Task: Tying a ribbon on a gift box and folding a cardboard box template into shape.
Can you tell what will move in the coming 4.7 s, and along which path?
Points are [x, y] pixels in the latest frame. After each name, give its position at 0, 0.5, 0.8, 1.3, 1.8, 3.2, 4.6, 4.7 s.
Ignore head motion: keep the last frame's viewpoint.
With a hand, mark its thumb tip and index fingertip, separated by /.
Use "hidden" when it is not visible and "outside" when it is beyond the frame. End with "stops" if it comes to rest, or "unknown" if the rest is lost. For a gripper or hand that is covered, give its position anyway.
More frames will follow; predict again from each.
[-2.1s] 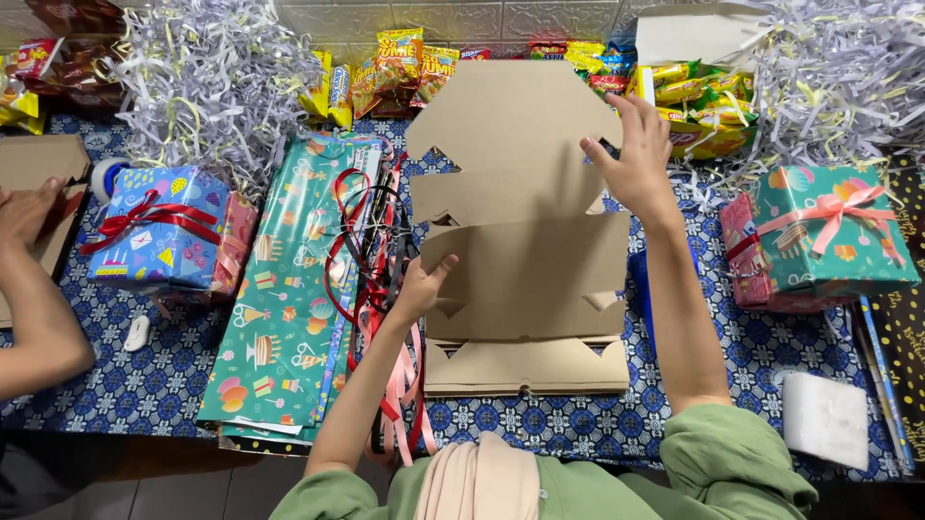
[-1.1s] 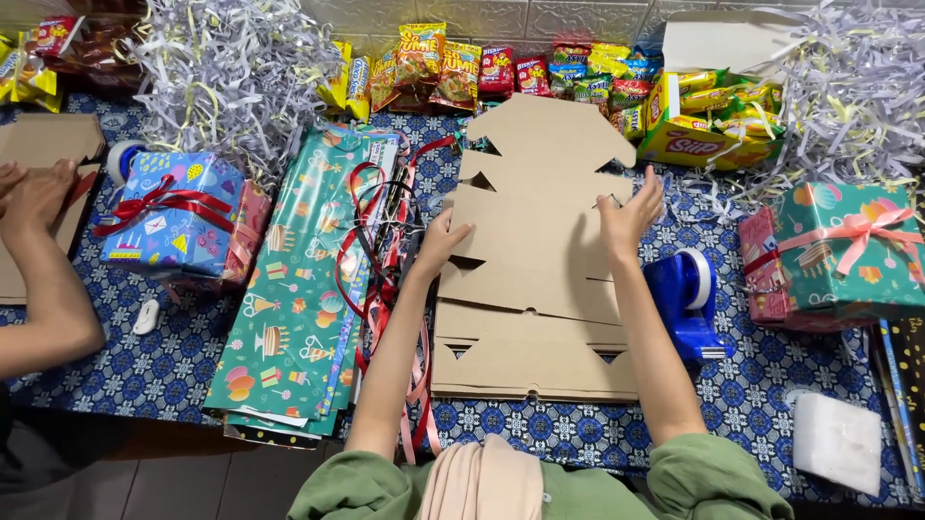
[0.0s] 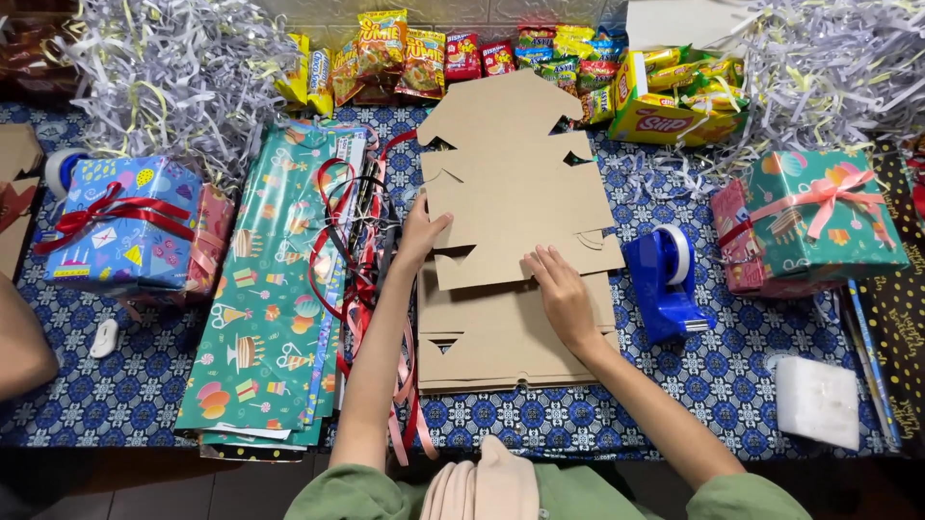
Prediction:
left hand: [449, 215]/[434, 194] [447, 215]/[432, 194] [444, 215]/[428, 191] [524, 309]/[537, 266] [490, 278]/[517, 255] [486, 261]/[498, 247] [498, 233]/[484, 205] [499, 232]/[485, 201]
right hand: [538, 273]/[526, 256] [538, 278]/[525, 266] [550, 272]/[534, 262] [554, 276]/[537, 266] [558, 276]/[535, 265] [565, 258]/[550, 255] [531, 247]/[558, 200] [531, 244]/[560, 198]

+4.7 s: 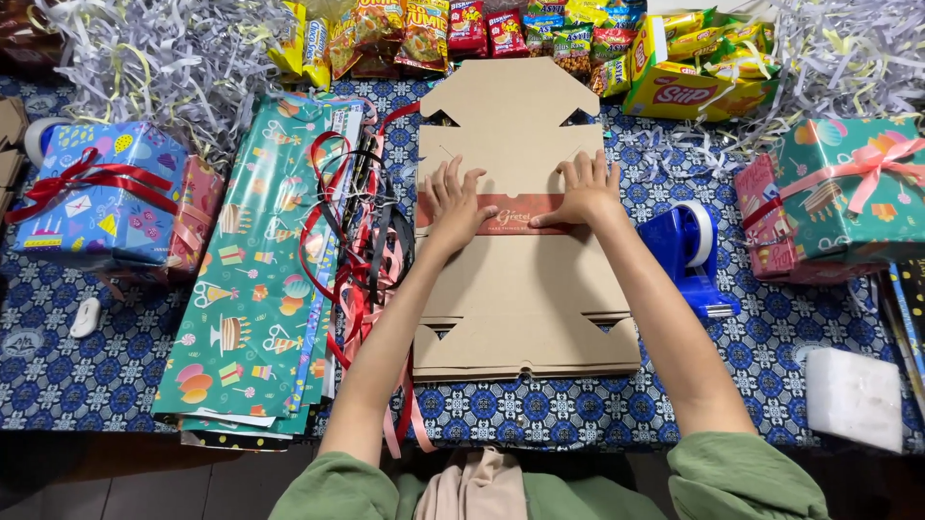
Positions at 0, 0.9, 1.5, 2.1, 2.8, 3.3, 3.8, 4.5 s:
left hand: [498, 207]/[483, 174] [509, 228]/[497, 186] [504, 211]/[505, 214] [507, 212]/[509, 218] [508, 206]/[511, 207] [505, 203]/[510, 206] [503, 201]/[504, 206] [497, 199]/[501, 203]
right hand: [533, 221]/[564, 172] [530, 234]/[538, 203] [536, 221]/[541, 201] [569, 201]/[544, 185] [583, 203]/[550, 175] [627, 156]/[608, 136] [570, 147]/[563, 146] [589, 146]/[583, 132]

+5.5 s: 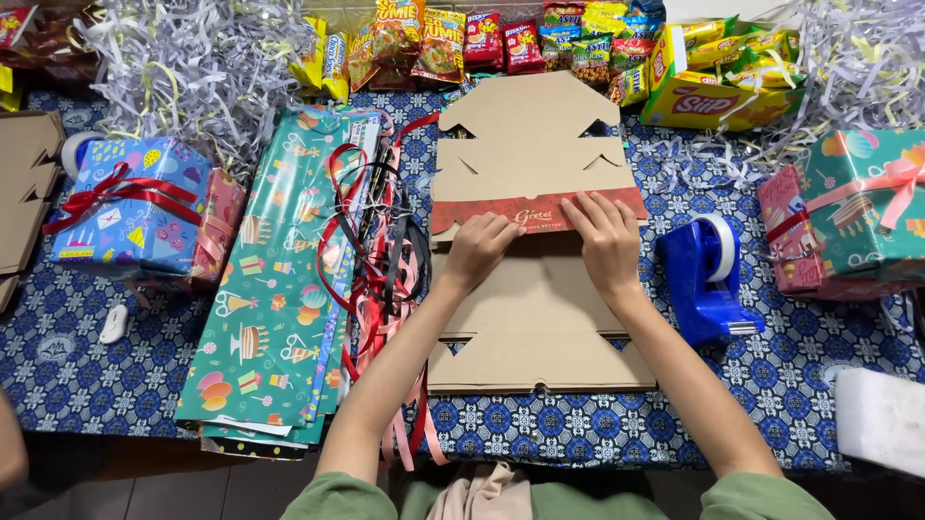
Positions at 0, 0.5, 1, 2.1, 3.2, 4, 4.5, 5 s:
brown cardboard box template with red printed flap: [533, 165] [532, 166] [533, 172] [512, 165] [531, 179] stops
left hand: [513, 222]/[514, 233] [510, 223]/[511, 233] [513, 241]/[512, 246] [491, 221]/[496, 225] [513, 250]/[519, 254] [533, 281]/[531, 254] [524, 281]/[529, 253] [522, 284]/[529, 252]
right hand: [585, 214]/[563, 199] [575, 231]/[559, 214] [562, 250]/[543, 230] [530, 254]/[534, 220] [577, 255]/[555, 244] [578, 275]/[536, 263] [574, 274]/[541, 263] [587, 277]/[559, 262]

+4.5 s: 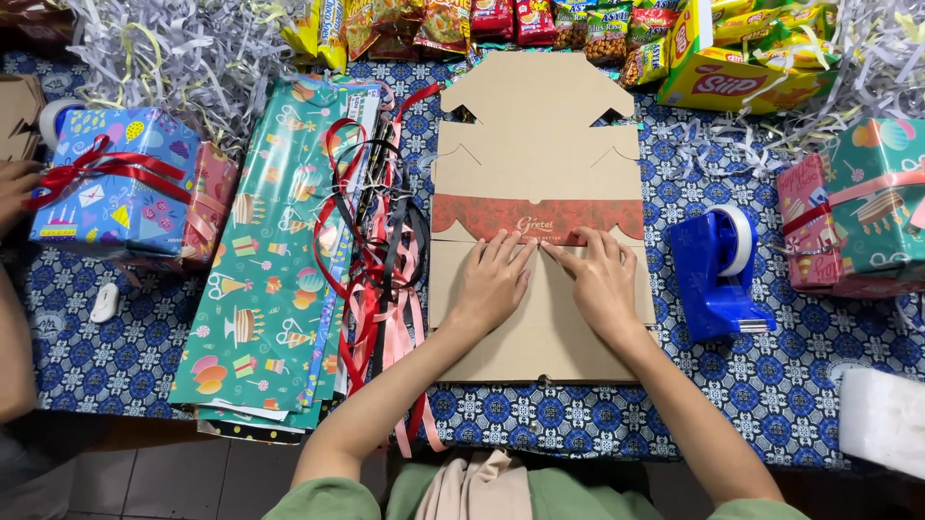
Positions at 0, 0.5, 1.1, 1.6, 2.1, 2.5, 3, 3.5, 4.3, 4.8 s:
left hand: [527, 270]/[533, 241] [525, 273]/[534, 240] [526, 274]/[535, 241] [526, 273]/[537, 240] [528, 273]/[540, 239] [530, 271]/[539, 237] [527, 271]/[531, 238] [524, 268]/[531, 234] [521, 265]/[532, 237] [511, 257]/[518, 237]
right hand: [580, 265]/[545, 251] [594, 268]/[565, 251] [607, 269]/[579, 248] [605, 272]/[587, 246] [587, 268]/[556, 237] [566, 273]/[551, 243] [562, 274]/[556, 237] [566, 270]/[554, 237] [568, 275]/[538, 241] [570, 274]/[540, 240]

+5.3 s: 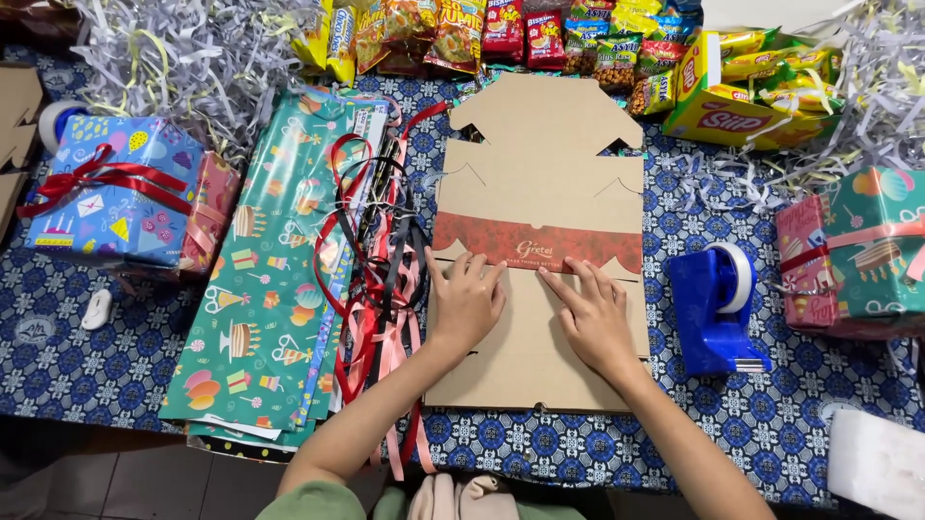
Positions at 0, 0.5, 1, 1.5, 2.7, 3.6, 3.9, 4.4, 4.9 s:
left hand: [494, 284]/[501, 268] [493, 290]/[492, 266] [502, 294]/[511, 268] [512, 303]/[509, 270] [510, 300]/[509, 267] [520, 300]/[522, 267] [522, 301]/[522, 268] [505, 284]/[494, 247] [516, 266]/[487, 231]
right hand: [568, 308]/[538, 273] [567, 308]/[559, 266] [523, 310]/[519, 273] [528, 299]/[525, 278] [577, 296]/[563, 277] [579, 289]/[583, 278] [556, 268]/[585, 265] [534, 263]/[555, 229] [535, 263]/[553, 230]

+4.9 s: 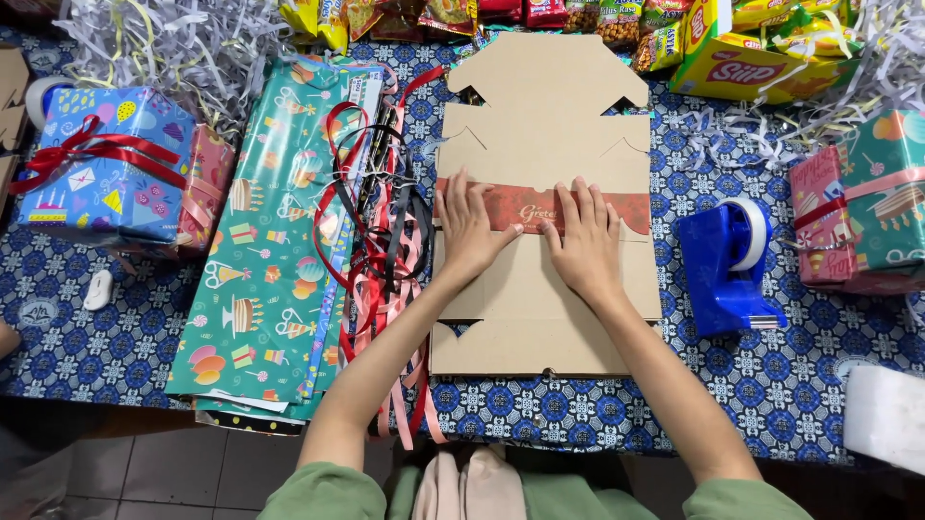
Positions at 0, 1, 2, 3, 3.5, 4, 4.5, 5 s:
left hand: [521, 228]/[491, 192] [477, 226]/[472, 196] [500, 216]/[503, 180] [498, 216]/[503, 181] [499, 217]/[504, 181] [502, 217]/[502, 179] [507, 225]/[508, 193] [495, 250]/[510, 245]
right hand: [541, 222]/[559, 187] [539, 224]/[553, 188] [535, 225]/[582, 177] [567, 234]/[584, 187] [584, 238]/[593, 190] [590, 225]/[603, 170] [582, 214]/[593, 185] [596, 254]/[590, 249]

